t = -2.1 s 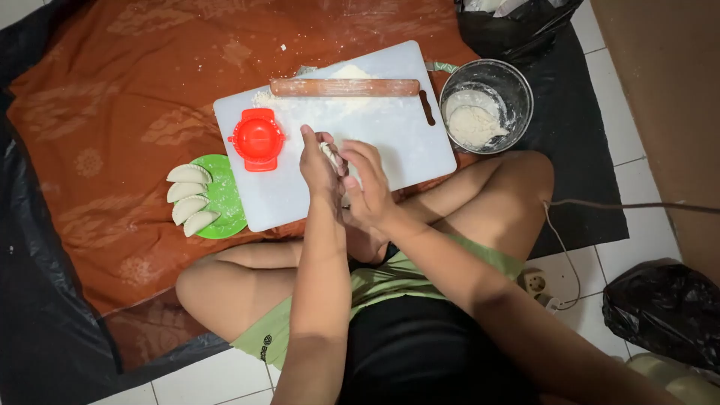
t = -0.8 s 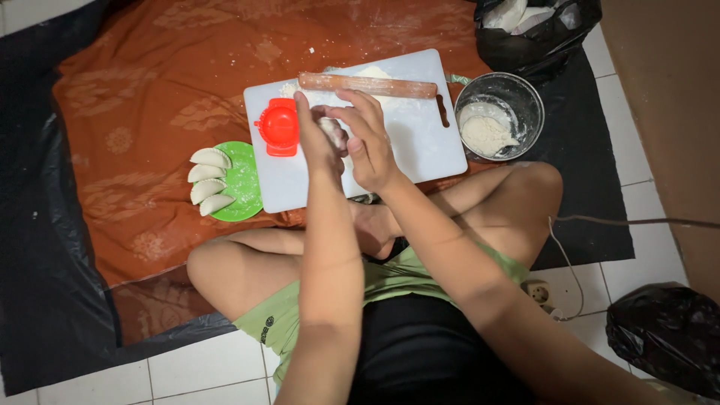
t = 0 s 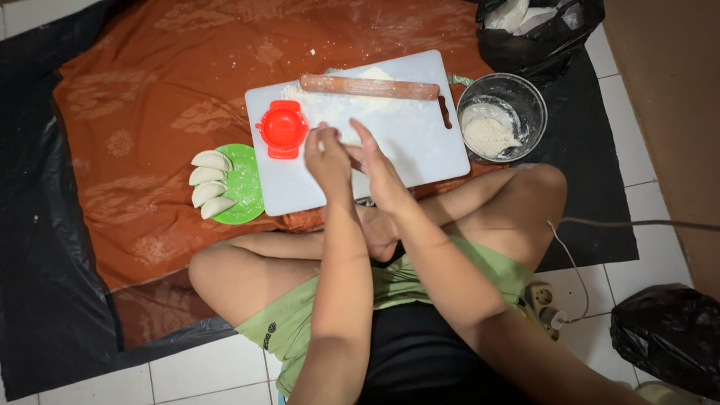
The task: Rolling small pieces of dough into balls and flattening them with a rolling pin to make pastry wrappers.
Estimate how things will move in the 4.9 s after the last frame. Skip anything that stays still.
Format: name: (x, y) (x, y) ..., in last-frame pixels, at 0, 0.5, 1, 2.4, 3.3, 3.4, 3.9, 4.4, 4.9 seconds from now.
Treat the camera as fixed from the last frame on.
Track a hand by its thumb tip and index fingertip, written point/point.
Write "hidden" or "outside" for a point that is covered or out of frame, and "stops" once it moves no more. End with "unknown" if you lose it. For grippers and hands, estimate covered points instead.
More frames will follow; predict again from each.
small white dough piece: (324, 146) (361, 152) hidden (343, 165) (380, 162) (346, 162) (350, 162) (383, 164) (346, 173)
left hand: (332, 131)/(338, 132) (337, 124)/(352, 129) (378, 146)/(383, 135) (330, 142)/(348, 157) (367, 148)/(373, 138) (353, 151)/(353, 146) (333, 140)/(336, 150) (365, 147)/(363, 140) (321, 149)/(341, 159)
right hand: (368, 134)/(351, 116) (379, 151)/(353, 145) (407, 134)/(390, 138) (381, 148)/(358, 148) (407, 135)/(387, 134) (390, 145)/(370, 133) (365, 174)/(342, 165) (407, 137)/(397, 134) (373, 180)/(345, 155)

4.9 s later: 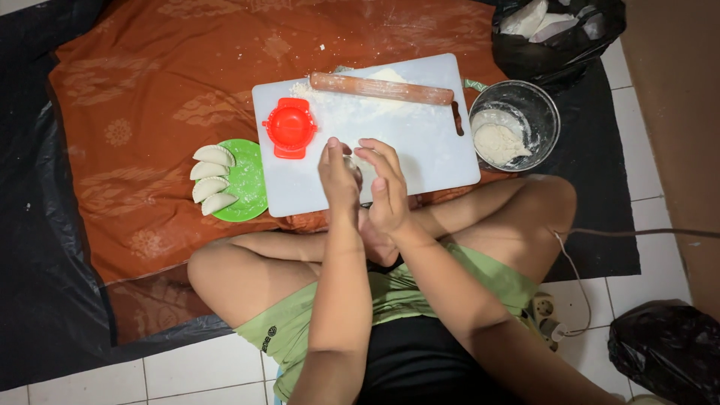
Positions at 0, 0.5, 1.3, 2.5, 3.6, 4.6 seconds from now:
small white dough piece: (352, 166) hidden hidden hidden (372, 171) (341, 172)
left hand: (328, 141)/(348, 152) (373, 140)/(381, 133) (352, 131)/(356, 137) (374, 142)/(378, 134) (350, 136)/(364, 140) (327, 146)/(338, 161)
right hand: (382, 176)/(354, 149) (423, 132)/(424, 141) (381, 164)/(360, 148) (415, 148)/(390, 153) (386, 172)/(364, 151) (394, 165)/(361, 154)

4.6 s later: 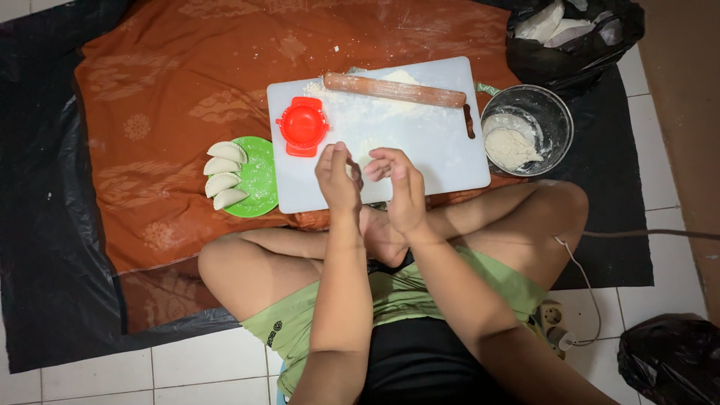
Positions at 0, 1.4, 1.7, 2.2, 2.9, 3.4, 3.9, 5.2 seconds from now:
small white dough piece: (350, 171) hidden hidden (377, 164) (374, 175) (428, 172) (347, 173) (356, 170)
left hand: (337, 144)/(347, 160) (365, 137)/(373, 148) (410, 156)/(404, 160) (389, 156)/(378, 146) (353, 144)/(368, 145) (380, 147)/(386, 146) (334, 150)/(348, 167) (324, 147)/(345, 148)
right hand: (404, 165)/(370, 153) (391, 171)/(366, 159) (429, 147)/(412, 179) (413, 148)/(389, 143) (389, 171)/(363, 159) (414, 153)/(412, 184) (402, 164)/(372, 159) (403, 162)/(387, 138)

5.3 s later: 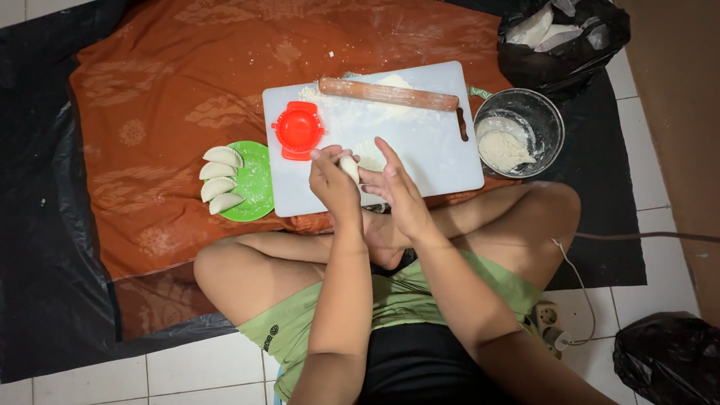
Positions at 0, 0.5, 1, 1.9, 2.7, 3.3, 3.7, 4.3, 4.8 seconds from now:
small white dough piece: (349, 169) (354, 177) (358, 175) (366, 170) (369, 165) (386, 171) (409, 184) (353, 181) (413, 182)
left hand: (311, 151)/(342, 150) (335, 150)/(353, 168) (379, 154)/(380, 150) (346, 151)/(374, 161) (380, 151)/(378, 153) (369, 149)/(363, 147) (380, 150)/(385, 149) (331, 155)/(354, 167) (386, 153)/(392, 162)
right hand: (392, 164)/(379, 138) (397, 175)/(373, 155) (419, 150)/(414, 186) (380, 211)/(359, 172) (412, 155)/(396, 133) (405, 169)/(379, 165) (422, 150)/(404, 176) (408, 178)/(377, 156) (395, 164)/(400, 187)

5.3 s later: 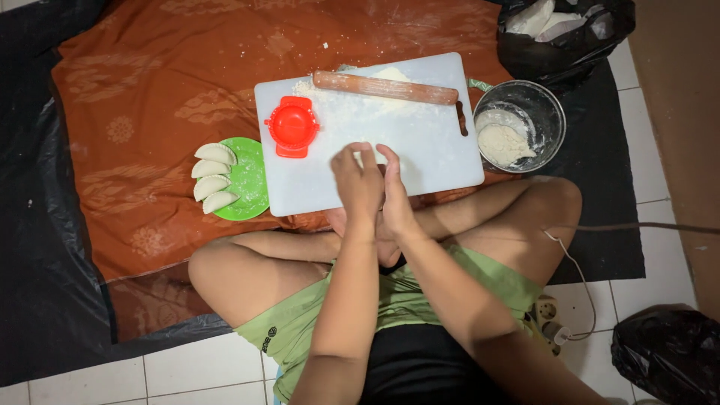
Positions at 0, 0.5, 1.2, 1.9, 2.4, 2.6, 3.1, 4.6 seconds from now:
small white dough piece: (389, 178) (367, 177) (396, 156) (409, 165) (418, 171) (400, 161) (334, 177) (338, 174)
left hand: (368, 148)/(368, 149) (343, 141)/(351, 145) (385, 146)/(388, 134) (358, 140)/(367, 149) (374, 145)/(367, 142) (392, 156)/(380, 135) (352, 153)/(352, 174) (360, 155)/(352, 167)
right hand: (399, 159)/(386, 145) (383, 180)/(354, 157) (427, 139)/(407, 138) (390, 169)/(362, 163) (402, 157)/(415, 161) (433, 142)/(419, 129) (427, 147)/(396, 140) (405, 166)/(379, 162)

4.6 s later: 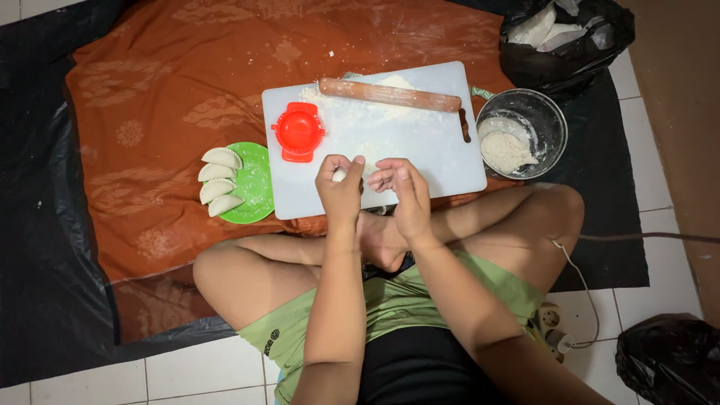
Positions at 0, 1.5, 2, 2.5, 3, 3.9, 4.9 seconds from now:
small white dough piece: (339, 175) (366, 183) (432, 180) (350, 169) (376, 184) hidden (338, 177)
left hand: (361, 158)/(352, 169) (346, 151)/(368, 171) (389, 157)/(389, 152) (360, 154)/(360, 157) (354, 153)/(366, 163) (363, 153)/(364, 171) (340, 159)/(346, 162)
right hand: (405, 168)/(379, 164) (398, 180)/(376, 161) (411, 162)/(420, 181) (408, 170)/(380, 142) (392, 181)/(366, 166) (403, 171)/(383, 160) (397, 175)/(368, 150)

